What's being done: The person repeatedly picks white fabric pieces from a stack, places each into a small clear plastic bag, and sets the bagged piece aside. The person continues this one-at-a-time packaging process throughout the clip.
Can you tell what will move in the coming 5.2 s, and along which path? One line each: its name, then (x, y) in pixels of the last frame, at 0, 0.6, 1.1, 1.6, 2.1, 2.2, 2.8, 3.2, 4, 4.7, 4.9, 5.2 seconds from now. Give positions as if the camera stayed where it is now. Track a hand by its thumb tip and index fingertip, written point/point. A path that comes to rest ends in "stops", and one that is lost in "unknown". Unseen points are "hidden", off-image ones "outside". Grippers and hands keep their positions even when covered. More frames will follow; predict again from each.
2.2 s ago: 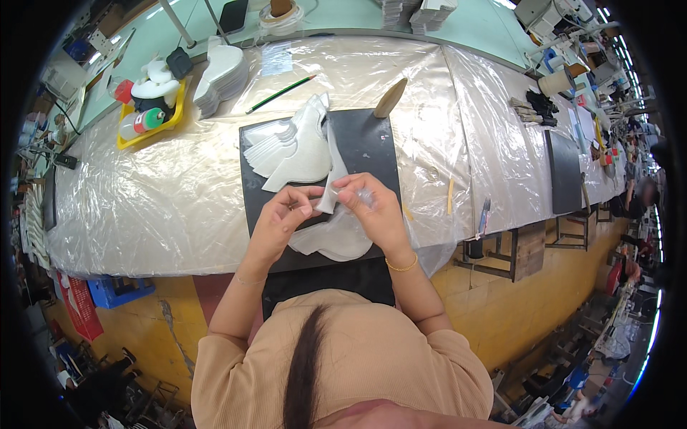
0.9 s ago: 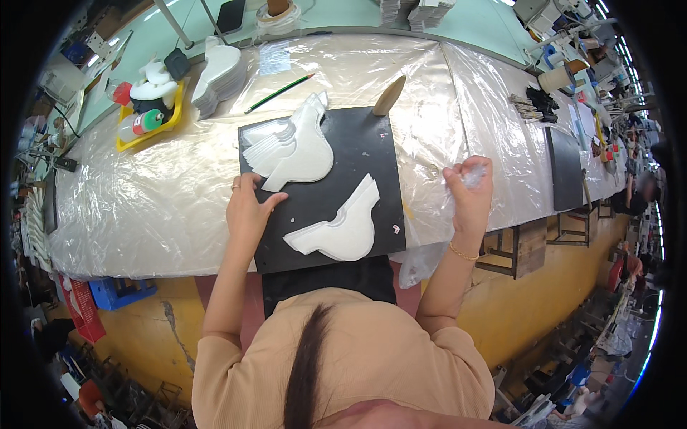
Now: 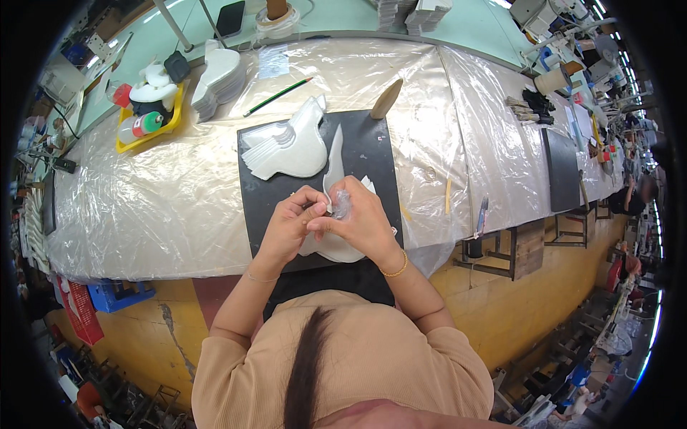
white fabric piece: (335, 167) (326, 173) (332, 177) (342, 217) (346, 241) (347, 238) (340, 237) (350, 235) (334, 241) stops
white fabric piece: (303, 151) (303, 151) (303, 151) (303, 151) (303, 151) (303, 151) (303, 151) (303, 151) (303, 151) (314, 160) (325, 164) (329, 166)
crumpled clear plastic film: (341, 203) (354, 210) (361, 208) (382, 216) (444, 192) (483, 185) (453, 198) (377, 239) (425, 208) (352, 211) (346, 202) (349, 203)
left hand: (319, 202)/(324, 203) (321, 204)/(323, 206) (312, 208)/(313, 197) (300, 220)/(306, 201) (308, 249)/(316, 232) (310, 248)/(317, 232) (307, 256)/(300, 204) (330, 262)/(339, 211) (285, 189)/(268, 166) (270, 181)/(276, 181) (292, 188)/(299, 186) (323, 199)/(327, 198)
right hand: (309, 226)/(337, 201) (332, 208)/(330, 207) (337, 208)/(336, 205) (370, 191)/(368, 195) (425, 191)/(437, 189) (461, 174)/(472, 176) (423, 190)/(431, 183) (376, 246)/(372, 218) (403, 208)/(407, 191) (333, 210)/(332, 194) (323, 206)/(329, 188) (321, 211)/(335, 196)

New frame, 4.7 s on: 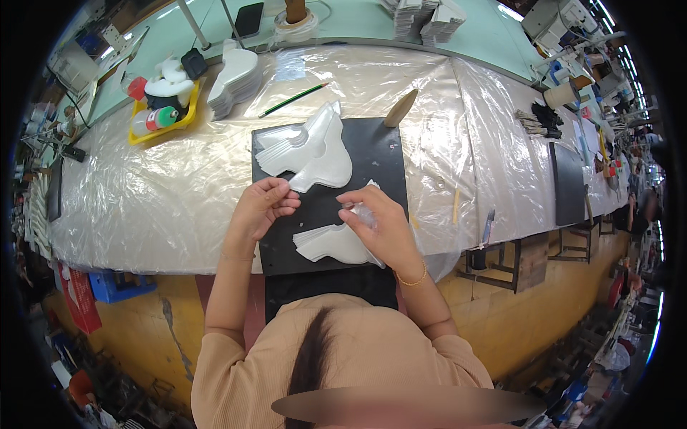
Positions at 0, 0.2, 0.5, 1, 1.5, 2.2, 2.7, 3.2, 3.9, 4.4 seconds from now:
white fabric piece: (328, 164) (340, 168) (344, 170) (351, 174) (366, 235) (359, 235) (357, 234) (352, 240) stops
white fabric piece: hidden (313, 154) (313, 154) (313, 154) (313, 154) (313, 154) (313, 154) (311, 156) (333, 169) (338, 175)
crumpled clear plastic film: (363, 216) (357, 206) (360, 207) (358, 217) (433, 223) (389, 226) (483, 192) (460, 194) (348, 212) (353, 212)
left hand: (283, 183)/(288, 183) (305, 190)/(311, 189) (334, 203)/(338, 202) (334, 213)/(335, 201) (319, 246)/(325, 226) (317, 249)/(324, 233) (316, 249)/(312, 234) (276, 177)/(258, 162) (286, 188)/(291, 186) (330, 209)/(333, 207)
right hand: (344, 214)/(345, 199) (335, 209)/(341, 192) (332, 214)/(346, 201) (341, 208)/(343, 210) (453, 174)/(443, 183) (368, 230)/(385, 220) (467, 175)/(474, 180) (434, 180)/(442, 183) (329, 213)/(335, 202) (325, 220)/(341, 204)

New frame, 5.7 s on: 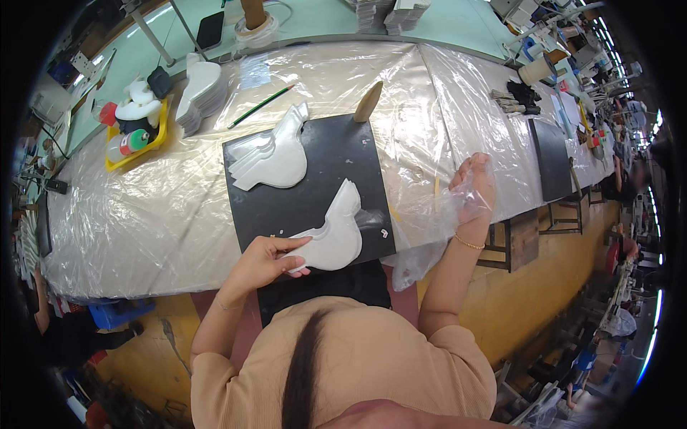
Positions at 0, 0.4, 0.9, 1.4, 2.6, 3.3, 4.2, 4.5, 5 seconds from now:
white fabric piece: (283, 163) (283, 163) (283, 163) (282, 162) (314, 175) (342, 256) (331, 246) stops
white fabric piece: hidden hidden hidden hidden (281, 158) (281, 158) (281, 159) (289, 167) (306, 178)
crumpled clear plastic film: (466, 193) (374, 212) (440, 183) (425, 188) (328, 214) (459, 195) (476, 180) (423, 183) (328, 208)
left hand: (303, 259)/(312, 239) (304, 255)/(311, 235) (304, 260)/(302, 239) (250, 189)/(238, 180) (303, 214)/(292, 186) (308, 264)/(321, 246) (251, 181)/(235, 169) (247, 183)/(246, 182) (301, 204)/(304, 201)
right hand: (470, 154)/(462, 160) (353, 219)/(369, 208) (423, 171)/(431, 175) (402, 177)/(410, 178) (313, 206)/(318, 205) (471, 154)/(464, 162) (452, 163)/(465, 166) (393, 173)/(405, 172) (303, 218)/(316, 199)

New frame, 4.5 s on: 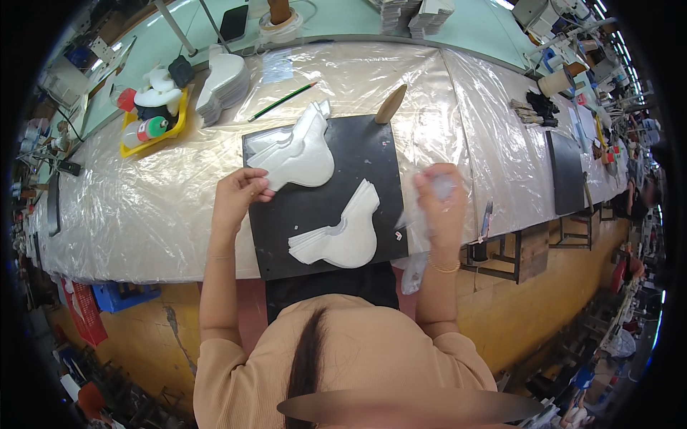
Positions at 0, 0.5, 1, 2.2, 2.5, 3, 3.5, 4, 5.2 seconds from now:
white fabric piece: (309, 163) (328, 175) (340, 174) (355, 238) (346, 249) (346, 249) (346, 249) (346, 249) hidden
white fabric piece: hidden (300, 153) (300, 153) (300, 153) (300, 153) (330, 168) (332, 197) (348, 173) (365, 249)
crumpled clear plastic film: (440, 188) (346, 206) (355, 212) (510, 209) (487, 187) (344, 198) (353, 209) (353, 213) (405, 231)
left hand: (265, 177)/(264, 175) (318, 201)/(321, 199) (321, 209)/(317, 190) (309, 249)/(305, 224) (268, 176)/(252, 162) (298, 188)/(297, 175) (327, 202)/(320, 187) (324, 212)/(313, 178) (325, 253)/(334, 234)
right hand: (411, 176)/(424, 177) (319, 214)/(334, 197) (336, 204)/(338, 202) (532, 184)/(526, 185) (477, 166)/(480, 171) (323, 204)/(334, 186) (321, 216)/(338, 199) (337, 201)/(340, 200) (386, 242)/(405, 225)

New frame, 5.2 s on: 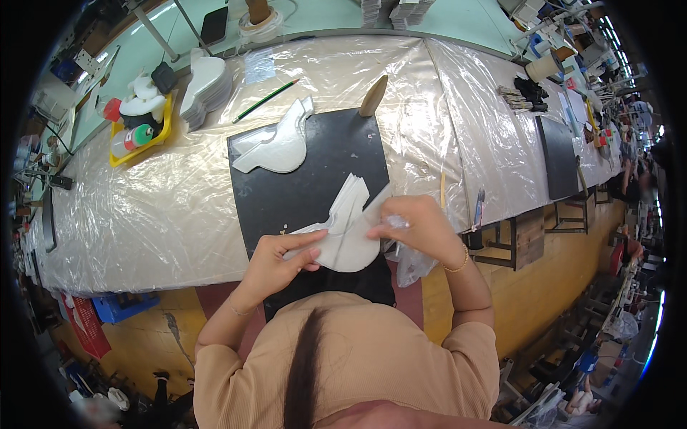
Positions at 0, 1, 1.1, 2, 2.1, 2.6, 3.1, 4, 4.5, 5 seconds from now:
white fabric piece: (350, 245) (327, 249) (327, 249) (327, 249) (327, 249) (327, 249) (327, 249) (327, 249) hidden hidden
white fabric piece: (283, 149) (281, 150) (281, 151) (303, 166) (303, 167) (307, 170) (301, 177) (333, 239) (347, 253) (339, 241)
crumpled clear plastic film: (395, 224) (442, 173) (423, 177) (346, 198) (345, 199) (343, 205) (342, 205) (391, 200) (432, 189) (467, 175)
left hand: (316, 251)/(323, 231) (245, 168)/(234, 161) (244, 172)/(237, 169) (317, 200)/(322, 197) (317, 200)/(321, 197) (312, 200)/(315, 196) (312, 204)/(314, 200) (307, 230)/(312, 214) (318, 253)/(325, 240) (313, 247)/(311, 233)
right hand: (377, 235)/(395, 218) (414, 164)/(421, 165) (398, 169)/(400, 163) (313, 207)/(326, 187) (313, 207)/(325, 188) (318, 216)/(317, 192) (315, 210)/(316, 191) (366, 204)/(376, 195) (394, 201)/(416, 186) (445, 165)/(461, 170)

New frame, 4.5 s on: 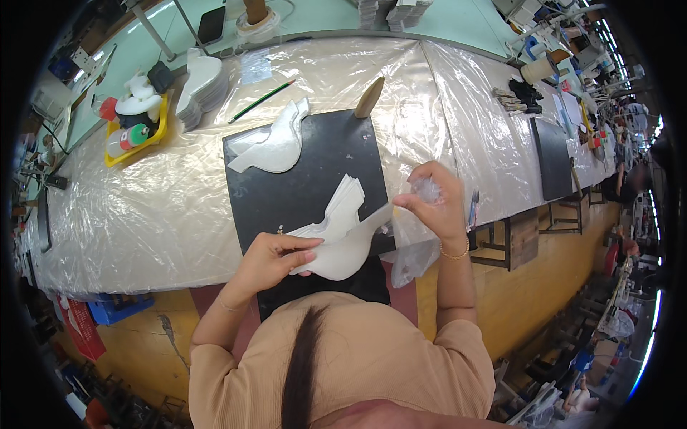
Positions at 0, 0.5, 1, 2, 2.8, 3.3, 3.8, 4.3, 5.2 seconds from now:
white fabric piece: (343, 253) (335, 241) (330, 247) (330, 247) (330, 247) (330, 247) (330, 247) hidden hidden
white fabric piece: (278, 149) (278, 149) (275, 150) (303, 169) (296, 173) (323, 179) (331, 216) (331, 238) (336, 239)
crumpled clear plastic film: (427, 190) (461, 176) (442, 185) (335, 204) (346, 203) (350, 201) (373, 200) (432, 191) (432, 192)
left hand: (313, 253)/(320, 240) (308, 247)/(307, 234) (241, 170)/(231, 163) (312, 199)/(313, 198) (318, 202)/(320, 199) (314, 204)/(310, 194) (290, 213)/(296, 201) (300, 246)/(307, 236) (248, 164)/(238, 156)
right hand: (389, 201)/(412, 187) (440, 166)/(455, 171) (417, 177)/(423, 172) (312, 209)/(320, 193) (329, 199)/(327, 192) (332, 199)/(330, 197) (349, 204)/(366, 190) (412, 188)/(424, 187) (399, 185)/(408, 183)

